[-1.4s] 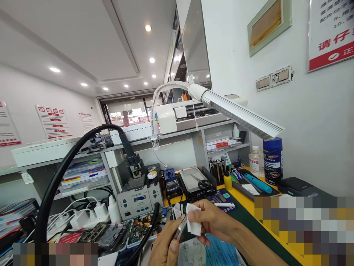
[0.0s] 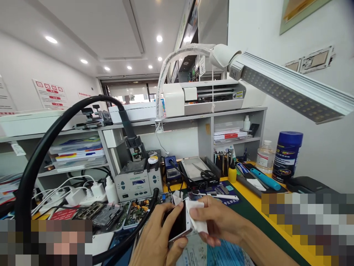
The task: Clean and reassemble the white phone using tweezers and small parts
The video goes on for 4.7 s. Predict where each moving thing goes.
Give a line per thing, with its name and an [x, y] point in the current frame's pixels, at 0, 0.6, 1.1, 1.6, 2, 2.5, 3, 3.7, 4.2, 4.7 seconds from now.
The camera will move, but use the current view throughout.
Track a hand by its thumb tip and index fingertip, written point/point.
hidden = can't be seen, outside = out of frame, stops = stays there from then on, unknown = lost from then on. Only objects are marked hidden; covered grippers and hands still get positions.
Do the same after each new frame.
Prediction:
white phone: [179, 223] [182, 229] [182, 229] [180, 229] [174, 237] [171, 233] [167, 225] [169, 225] [171, 234] [172, 248]
white cleaning wipe: [197, 216] [199, 208] [198, 208] [196, 213] [192, 202] [191, 203] [178, 257] [177, 249] [189, 210] [189, 210]
left hand: [183, 238]/[183, 205] [189, 250]/[183, 209] [188, 244]/[184, 209] [187, 237]/[179, 207] [180, 212]/[183, 219] [172, 206]/[176, 207] [166, 203]/[168, 203] [169, 205]/[168, 204] [178, 211]/[178, 210] [177, 213]/[180, 228]
right hand: [190, 213]/[194, 231] [190, 207]/[196, 219] [189, 204]/[196, 220] [188, 213]/[196, 228] [184, 198]/[195, 218] [184, 197]/[196, 223] [168, 265]/outside [168, 256]/[181, 260] [181, 204]/[188, 225] [185, 200]/[196, 235]

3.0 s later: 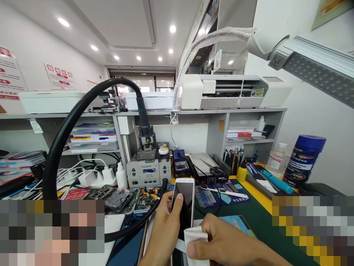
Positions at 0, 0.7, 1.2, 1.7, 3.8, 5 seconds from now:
white phone: [184, 213] [184, 213] [189, 222] [191, 235] hidden [186, 221]
white cleaning wipe: [196, 244] [195, 237] [206, 201] [208, 201] [195, 233] [196, 240]
left hand: [183, 191]/[182, 193] [186, 194]/[182, 194] [197, 201]/[193, 200] [196, 203]/[197, 217] unknown
right hand: [189, 251]/outside [187, 241]/[198, 247] [199, 194]/[204, 215] [204, 190]/[214, 225] [188, 242]/[201, 255] [190, 240]/[200, 250]

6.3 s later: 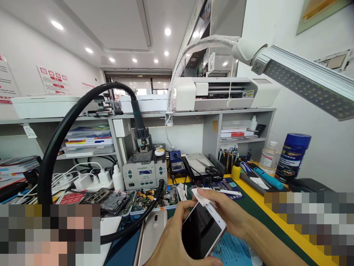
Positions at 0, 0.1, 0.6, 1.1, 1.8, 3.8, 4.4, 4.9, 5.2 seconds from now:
white phone: [201, 231] [202, 231] [171, 219] [173, 222] [167, 216] [179, 228] [178, 233] [174, 227] [176, 229]
white cleaning wipe: [201, 197] [201, 197] [203, 193] [201, 199] [195, 199] [196, 218] [196, 210] [190, 254] [193, 228]
left hand: [220, 262]/[201, 205] [217, 261]/[201, 210] [175, 200]/[189, 199] [175, 199]/[194, 204] [169, 194]/[188, 198] [182, 195]/[188, 203] [182, 195]/[190, 212] [177, 192]/[178, 218] [179, 199]/[186, 210]
right hand: [197, 188]/[197, 201] [197, 189]/[200, 199] [197, 188]/[197, 192] [195, 191]/[191, 203] [201, 197]/[190, 197] [193, 214]/[200, 230] [191, 204]/[199, 224] [184, 264]/outside [188, 225]/[197, 242]

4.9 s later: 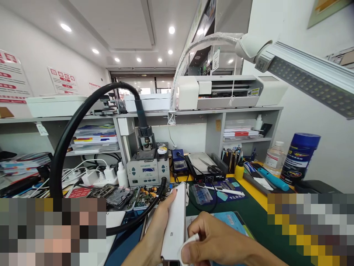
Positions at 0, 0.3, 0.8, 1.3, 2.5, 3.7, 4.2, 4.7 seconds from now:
white phone: [175, 223] [176, 225] [183, 229] [199, 241] [179, 220] hidden hidden [175, 225]
white cleaning wipe: [189, 249] [192, 224] [202, 203] [212, 228] [200, 204] [187, 246] [195, 208] [216, 180]
left hand: [178, 190]/[178, 215] [180, 196]/[187, 207] [187, 217]/[196, 205] [191, 252]/[204, 227] [188, 201]/[188, 194] unknown
right hand: [183, 258]/[189, 264] [188, 221]/[197, 238] [199, 194]/[207, 218] [206, 220]/[219, 241] [197, 195]/[213, 215] [178, 245]/[197, 265] [187, 203]/[205, 227] [208, 175]/[216, 192]

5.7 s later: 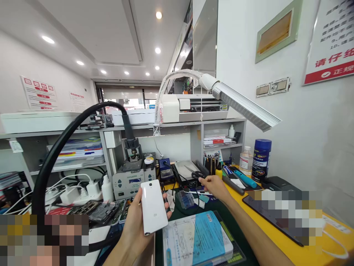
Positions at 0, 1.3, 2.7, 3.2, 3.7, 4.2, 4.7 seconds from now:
white toothbrush with dark bristles: [204, 185] [169, 200] [164, 208] [162, 203] [163, 204] [162, 203] [181, 172]
left hand: [149, 188]/[159, 188] [140, 185]/[163, 192] [140, 186]/[162, 188] [140, 186]/[161, 191] [141, 185]/[162, 190] stops
right hand: [199, 184]/[200, 186] [178, 200]/[177, 200] [179, 212]/[176, 213] [180, 210]/[177, 208] [180, 211]/[178, 212] [179, 209]/[177, 213] [195, 178]/[195, 178]

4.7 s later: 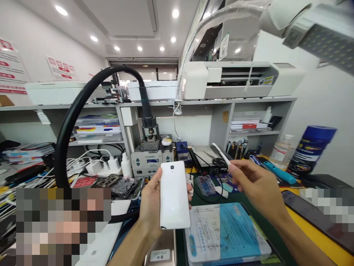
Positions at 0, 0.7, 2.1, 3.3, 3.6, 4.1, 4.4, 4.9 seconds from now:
white phone: [174, 195] [177, 198] [165, 189] [168, 192] [168, 193] [169, 192] stops
white toothbrush with dark bristles: [226, 160] [242, 168] [224, 200] [211, 199] stops
metal tweezers: hidden hidden hidden [245, 149] [246, 149] [243, 170] [242, 173] [234, 161]
left hand: [166, 169]/[187, 175] [172, 173]/[186, 176] [158, 168]/[170, 167] [163, 170]/[176, 172] [162, 169]/[176, 171] [161, 170]/[177, 172] [163, 170]/[179, 171] [163, 169]/[180, 172]
right hand: [229, 168]/[226, 167] [233, 166]/[234, 163] [233, 198]/[234, 198] [244, 142]/[247, 140] [243, 140]/[246, 138] [241, 155]/[245, 158] [235, 178]/[242, 183] [228, 168]/[235, 176]

